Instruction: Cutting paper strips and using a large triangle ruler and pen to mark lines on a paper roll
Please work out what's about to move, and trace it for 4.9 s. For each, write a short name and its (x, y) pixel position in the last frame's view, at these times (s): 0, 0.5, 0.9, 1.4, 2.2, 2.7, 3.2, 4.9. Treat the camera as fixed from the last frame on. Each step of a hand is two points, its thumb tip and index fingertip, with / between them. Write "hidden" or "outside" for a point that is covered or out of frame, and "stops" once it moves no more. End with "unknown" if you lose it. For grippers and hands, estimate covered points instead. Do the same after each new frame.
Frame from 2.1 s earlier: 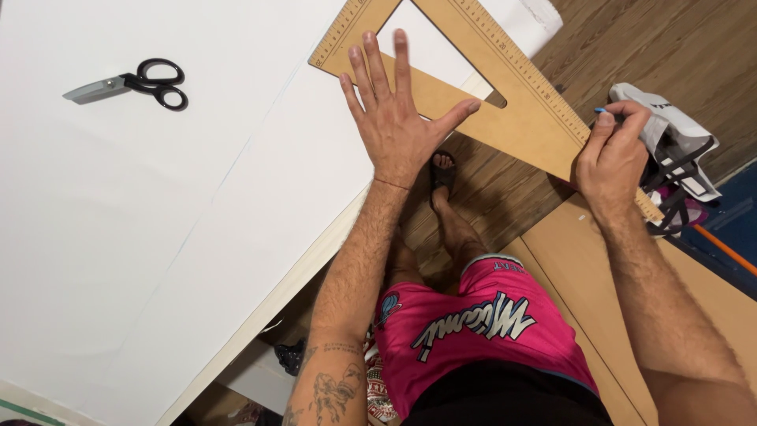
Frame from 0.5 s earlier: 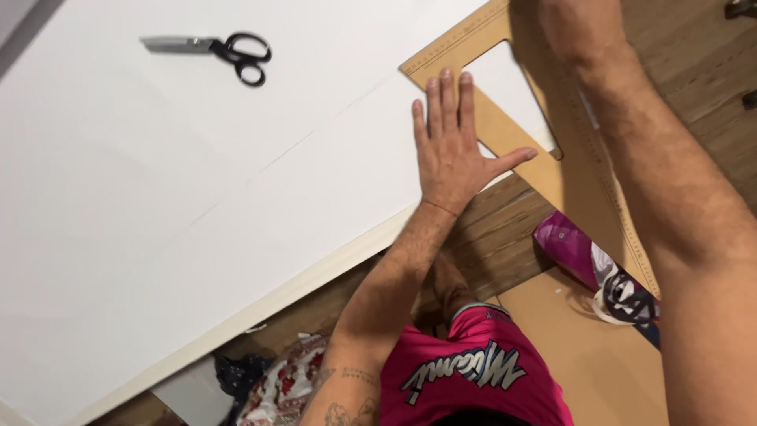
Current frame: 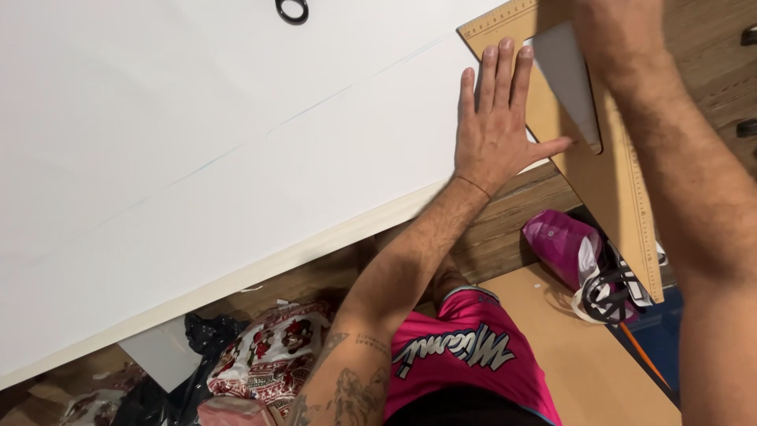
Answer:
large wooden triangle ruler: (601, 163) (613, 181) (538, 191) (369, 250) (8, 311) outside outside outside
blue marking chalk: hidden (538, 135) (699, 184) hidden hidden (22, 282) (32, 277) hidden
left hand: (578, 147)/(524, 52) (511, 145)/(505, 91) (434, 251)/(404, 214) (313, 344)/(252, 317) outside outside outside outside

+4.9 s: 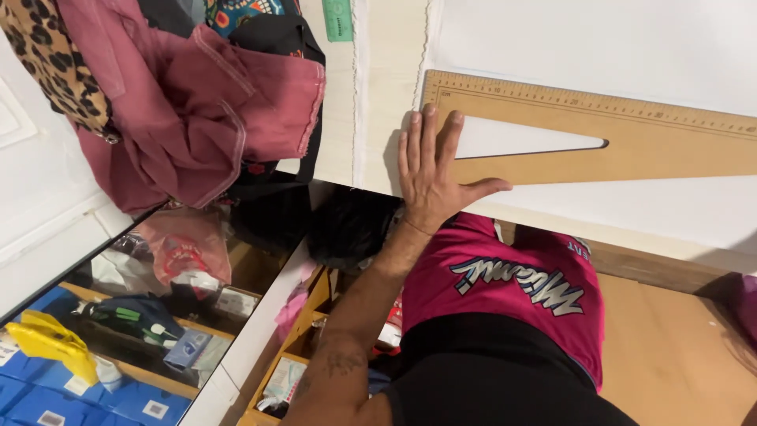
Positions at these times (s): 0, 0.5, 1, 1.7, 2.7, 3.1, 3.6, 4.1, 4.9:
large wooden triangle ruler: (619, 144) (629, 150) (629, 147) (661, 150) (646, 140) (634, 150) (641, 148) (640, 150) outside
blue marking chalk: hidden hidden outside (523, 65) hidden hidden outside outside outside
left hand: (514, 190)/(458, 114) (521, 188)/(466, 117) (520, 187)/(461, 117) (525, 188)/(466, 114) (525, 190)/(465, 117) (525, 189)/(463, 115) (533, 189)/(471, 113) (541, 194)/(484, 121) outside/(741, 172)

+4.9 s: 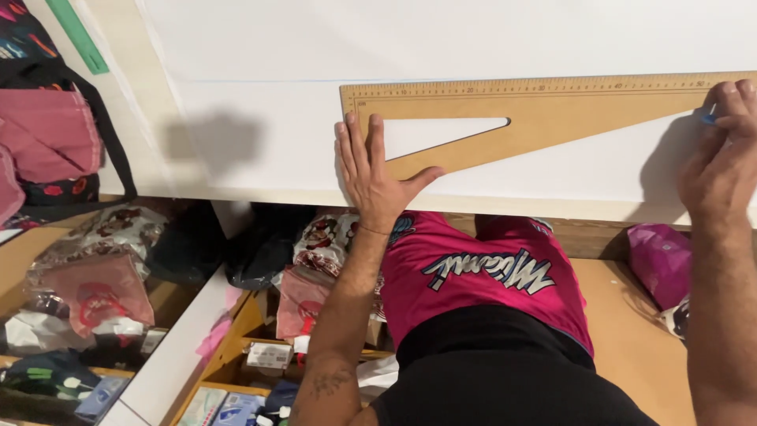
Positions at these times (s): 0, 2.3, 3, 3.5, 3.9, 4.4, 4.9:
large wooden triangle ruler: (520, 118) (538, 117) (540, 111) (533, 124) outside outside outside
blue marking chalk: (708, 117) hidden hidden (543, 142) outside outside outside
left hand: (445, 168)/(375, 118) (461, 169)/(390, 113) (457, 172)/(390, 118) (471, 173)/(407, 116) (645, 186)/(590, 125) (719, 175)/(670, 117) (728, 174)/(677, 113)

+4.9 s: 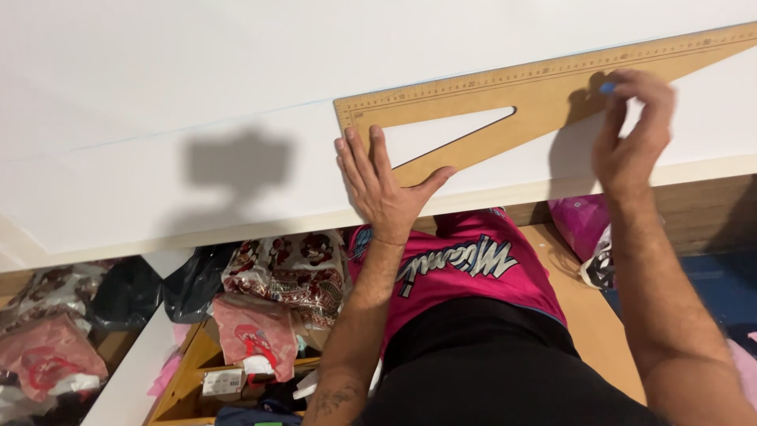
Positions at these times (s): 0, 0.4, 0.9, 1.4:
blue marking chalk: (607, 88) (658, 35) (586, 43) hidden
right hand: (624, 90)/(618, 85) (678, 27)/(675, 29) (582, 64)/(585, 37) (314, 153)/(308, 129)

